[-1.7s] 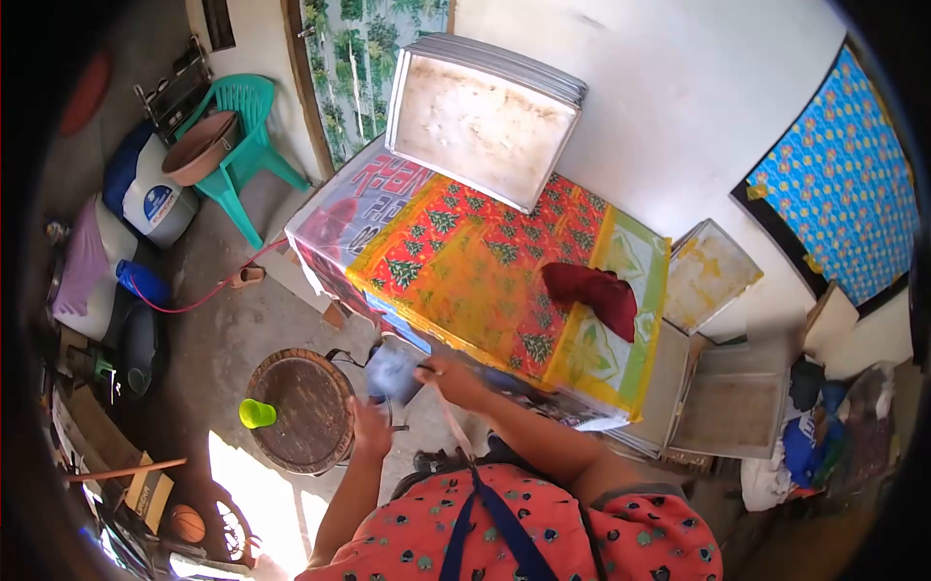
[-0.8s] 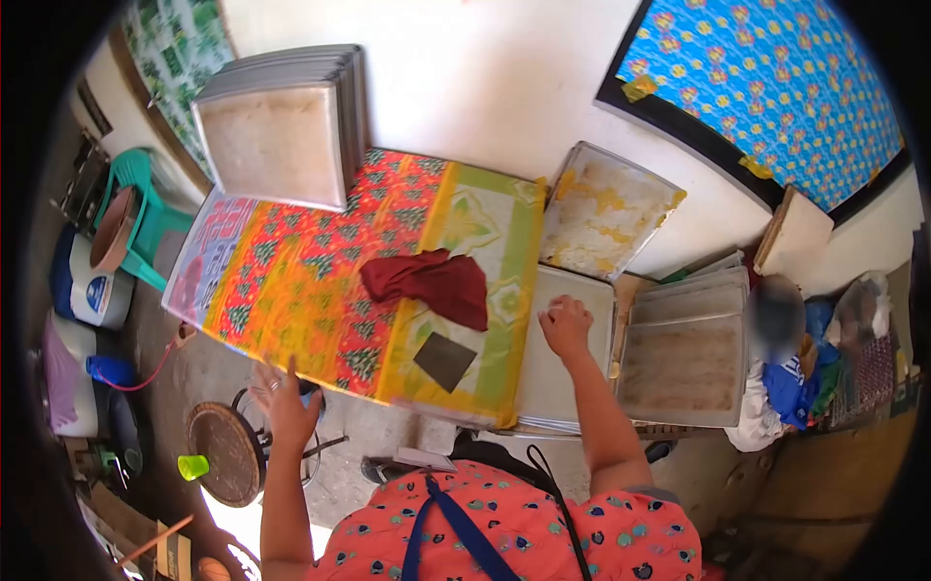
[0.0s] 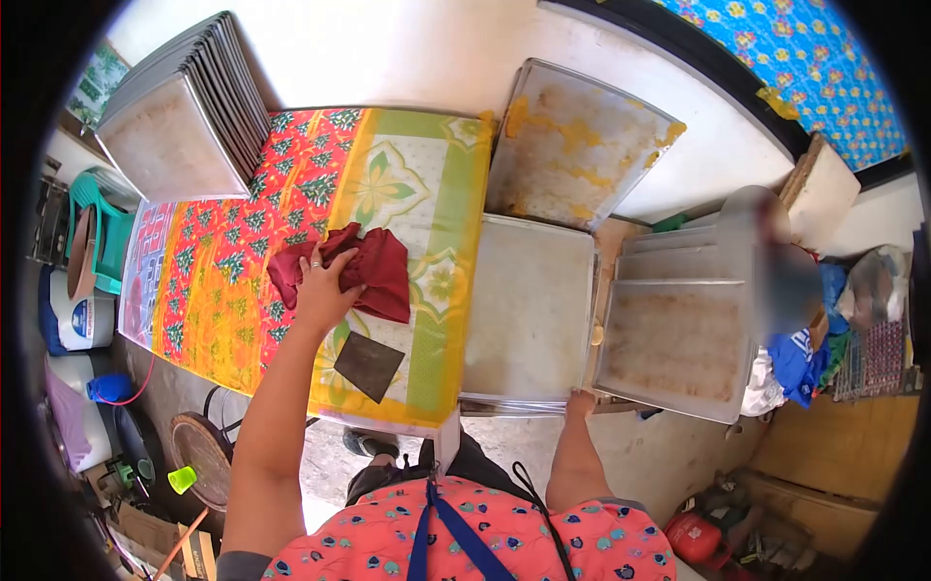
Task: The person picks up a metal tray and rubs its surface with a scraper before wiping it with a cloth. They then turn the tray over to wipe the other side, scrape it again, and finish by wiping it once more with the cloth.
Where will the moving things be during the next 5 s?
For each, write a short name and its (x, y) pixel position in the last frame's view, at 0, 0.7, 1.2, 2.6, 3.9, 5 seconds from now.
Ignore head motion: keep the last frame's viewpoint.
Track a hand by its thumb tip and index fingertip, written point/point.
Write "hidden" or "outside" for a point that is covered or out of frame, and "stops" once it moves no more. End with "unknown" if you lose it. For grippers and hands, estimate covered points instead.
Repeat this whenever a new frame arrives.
flat metal baking tray: (527, 309) (596, 342) (617, 496) (257, 334) (250, 337) (263, 332)
square metal scraper: (368, 366) (368, 366) (368, 366) (377, 361) (306, 403) (273, 360)
dark red cloth: (349, 272) (400, 177) (387, 185) stops
left hand: (360, 288)/(353, 248) (365, 195)/(314, 155) (209, 431)/(188, 402) (249, 412)/(241, 399) (283, 429)/(295, 430) (290, 428)/(294, 417)
right hand: (571, 391)/(580, 390) (677, 414)/(673, 411) outside (376, 355)/(385, 329) (316, 424)/(300, 402) (286, 389)/(270, 369)

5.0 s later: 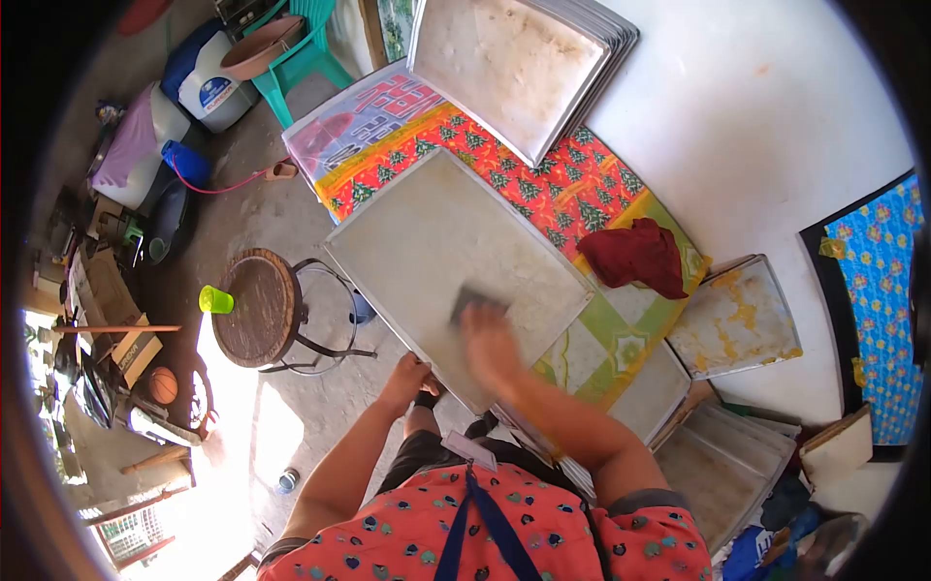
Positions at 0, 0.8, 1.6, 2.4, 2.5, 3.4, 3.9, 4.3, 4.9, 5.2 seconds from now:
flat metal baking tray: (454, 270) (438, 253) (439, 256) (425, 266) (428, 267) (444, 260) (451, 267) (461, 275) (469, 286) (464, 292)
square metal scraper: (477, 306) (372, 288) (340, 232) (413, 179) (413, 179) (462, 203) (513, 237) (525, 297) (569, 310) (486, 403)
left hand: (428, 365)/(434, 358) (433, 374)/(439, 359) (435, 374)/(442, 363) (433, 372)/(439, 363) (434, 373)/(439, 366) (435, 371)/(440, 363) (432, 369)/(438, 362) (431, 366)/(436, 359) (434, 367)/(439, 360) (427, 380)/(435, 379)
right hand: (473, 338)/(472, 312) (400, 306)/(393, 284) (357, 264)/(354, 243) (427, 197)/(436, 178) (425, 196)/(435, 181) (473, 222)/(480, 209) (511, 257)/(521, 241) (524, 317)/(527, 293) (559, 318)/(563, 296) (490, 399)/(493, 388)

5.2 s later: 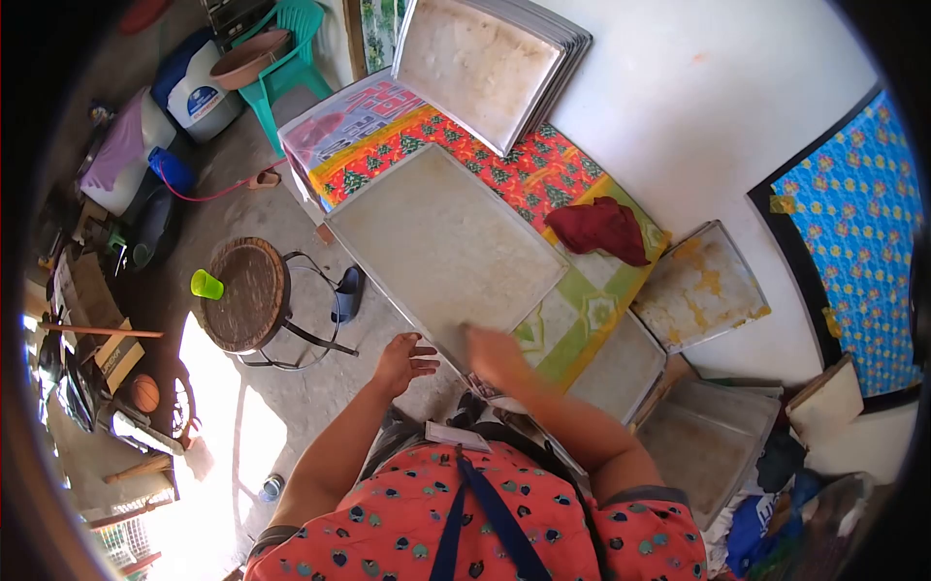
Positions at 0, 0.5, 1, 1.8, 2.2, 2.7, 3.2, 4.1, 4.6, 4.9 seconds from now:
square metal scraper: (471, 338) (587, 243) (561, 250) (527, 282) (453, 315) (458, 300) (510, 299) (481, 329) (561, 258) (571, 254)
left hand: (414, 336)/(421, 338) (431, 371)/(432, 357) (450, 369)/(442, 349) (440, 363)/(441, 353) (445, 376)/(447, 350) (447, 380)/(445, 350) (448, 373)/(448, 351) (447, 370)/(450, 350) (447, 364)/(454, 352) (444, 356)/(447, 343)
right hand: (474, 349)/(476, 339) (592, 243)/(595, 237) (567, 244)/(566, 241) (529, 280)/(532, 278) (456, 313)/(463, 309) (463, 299)/(468, 297) (511, 300)/(516, 295) (483, 331)/(490, 327) (562, 258)/(567, 259) (566, 257)/(568, 250)

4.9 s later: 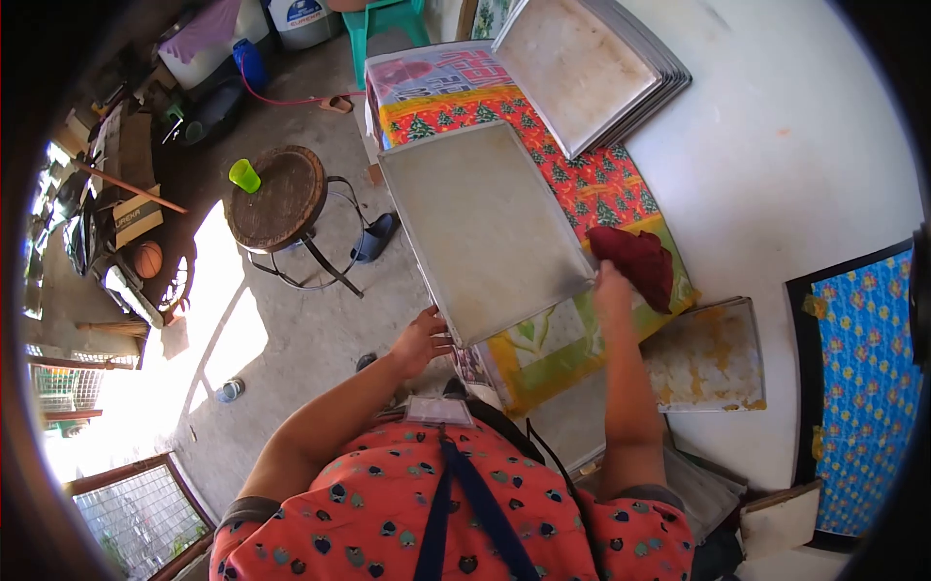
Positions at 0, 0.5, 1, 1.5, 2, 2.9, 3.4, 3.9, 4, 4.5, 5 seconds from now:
square metal scraper: (599, 272) (457, 261) (416, 186) (417, 195) (402, 162) (508, 272) (514, 304) (574, 348) stops
dark red cloth: (636, 261) (636, 261) (636, 261) (636, 261) (636, 261) (636, 261) (636, 261) (636, 261) (636, 261) (626, 258) (622, 234)
left hand: (441, 320)/(449, 309) (440, 329)/(441, 302) (440, 327)/(444, 304) (452, 330)/(454, 319) (449, 318)/(448, 315) (449, 321)/(448, 319) (448, 317)/(446, 315) (338, 363)/(340, 349) (327, 383)/(324, 368) (347, 375)/(331, 344) (401, 330)/(406, 275)
right hand: (594, 273)/(598, 267) (479, 283)/(462, 265) (432, 201)/(419, 189) (436, 210)/(421, 198) (416, 177)/(404, 167) (512, 300)/(508, 275) (509, 328)/(511, 306) (587, 349)/(589, 343) (590, 348)/(597, 338) (625, 255)/(659, 254) (631, 243)/(651, 224)

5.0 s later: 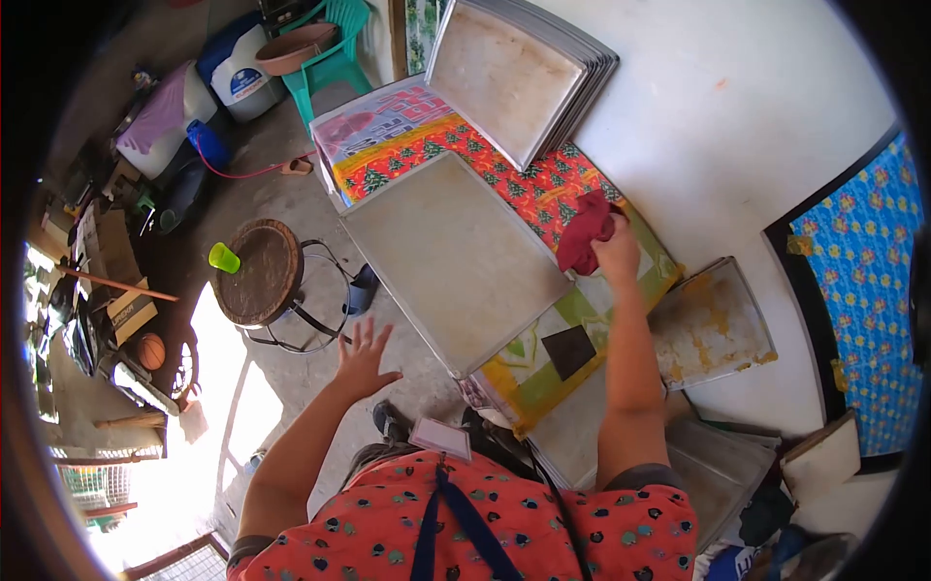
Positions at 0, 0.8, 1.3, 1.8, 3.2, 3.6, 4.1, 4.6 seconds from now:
flat metal baking tray: (455, 259) (455, 259) (455, 259) (454, 248) (446, 240) stops
dark red cloth: (586, 232) (450, 332) (397, 367) (497, 280) (388, 225) (289, 398) (239, 291) (191, 377)
left hand: (396, 376)/(388, 324) (408, 296)/(433, 278) (400, 304)/(426, 273) (491, 295)/(499, 253) (401, 241)/(403, 214) (290, 387)/(283, 385) (206, 309)/(212, 305) (148, 357)/(144, 353)
right hand: (595, 239)/(611, 215) (448, 350)/(459, 323) (404, 378)/(418, 351) (535, 283)/(536, 275) (507, 279)/(534, 263) stops

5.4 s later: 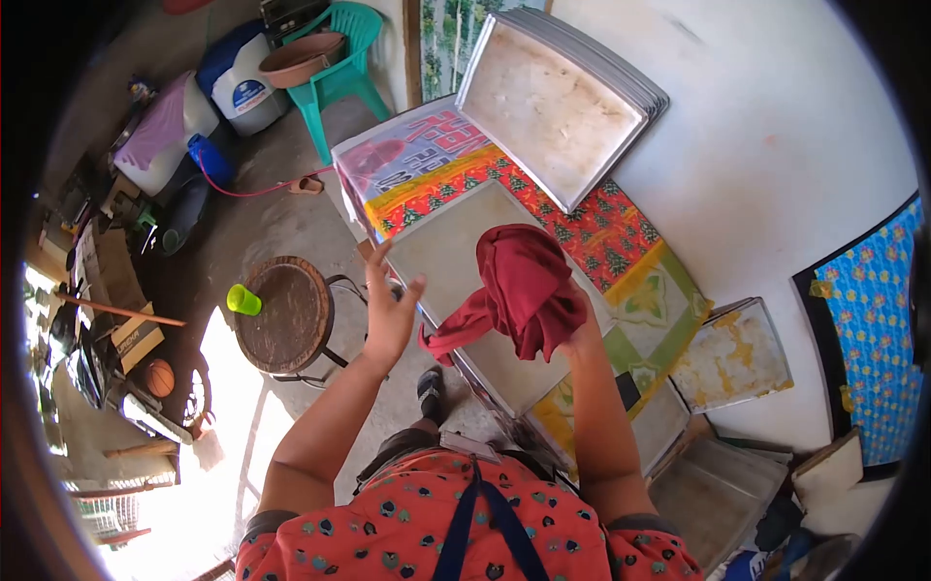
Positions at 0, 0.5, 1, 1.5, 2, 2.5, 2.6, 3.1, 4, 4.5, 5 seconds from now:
dark red cloth: (524, 290) (527, 303) (432, 240) (462, 344) (379, 440) (325, 422) (327, 427) (292, 376) (615, 517) (243, 455) (212, 461)
left hand: (426, 275)/(397, 246) (550, 331)/(561, 300) (450, 245)/(444, 219) (468, 343)/(464, 337) (353, 424)/(353, 426) (306, 397)/(324, 375) (278, 407)/(303, 379) (210, 360)/(212, 359) (358, 419)/(367, 410) (116, 414)/(125, 377) unknown
right hand: (549, 281)/(538, 268) (567, 318)/(580, 305) (563, 319)/(579, 307) (559, 317)/(576, 303) (544, 379)/(547, 360) (458, 479)/(464, 417) (417, 464)/(428, 398) (339, 397)/(339, 373) (755, 538)/(760, 515) (575, 468)/(591, 414) (418, 466)/(416, 439)

